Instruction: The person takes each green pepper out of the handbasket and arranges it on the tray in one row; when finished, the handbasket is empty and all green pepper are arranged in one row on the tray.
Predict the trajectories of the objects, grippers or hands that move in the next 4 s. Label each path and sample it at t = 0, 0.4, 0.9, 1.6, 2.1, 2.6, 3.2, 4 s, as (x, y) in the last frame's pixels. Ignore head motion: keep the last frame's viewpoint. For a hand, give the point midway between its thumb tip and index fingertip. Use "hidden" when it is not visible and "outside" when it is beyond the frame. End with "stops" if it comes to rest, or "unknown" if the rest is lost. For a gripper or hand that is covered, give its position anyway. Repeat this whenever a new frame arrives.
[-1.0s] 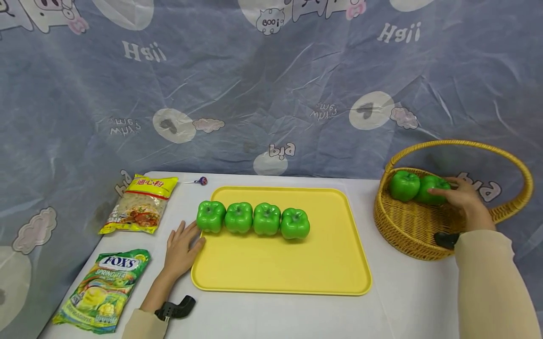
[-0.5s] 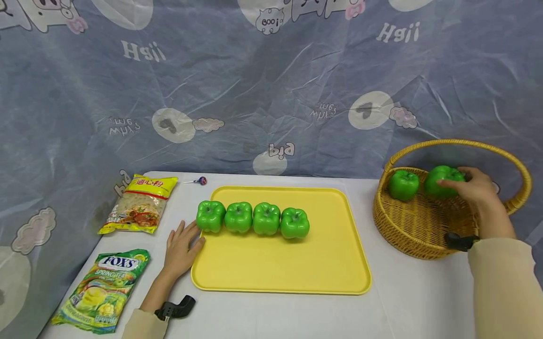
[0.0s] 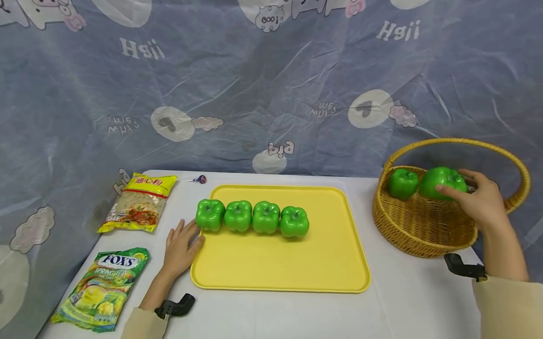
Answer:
green bell pepper: (442, 184) (431, 197) (359, 209) (327, 219) (323, 221) stops
right hand: (461, 177) (444, 192) (369, 203) (333, 213) (329, 217) (327, 216) (343, 211) (442, 164)

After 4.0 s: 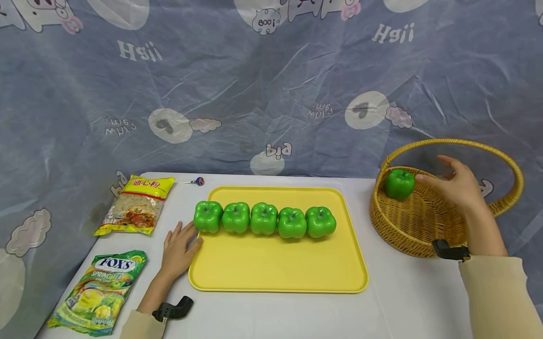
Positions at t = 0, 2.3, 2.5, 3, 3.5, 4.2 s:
green bell pepper: (400, 185) (402, 182) (405, 178) (417, 180) (424, 192) (360, 208)
right hand: (437, 165) (415, 175) (416, 169) (432, 173) (440, 188) (375, 204)

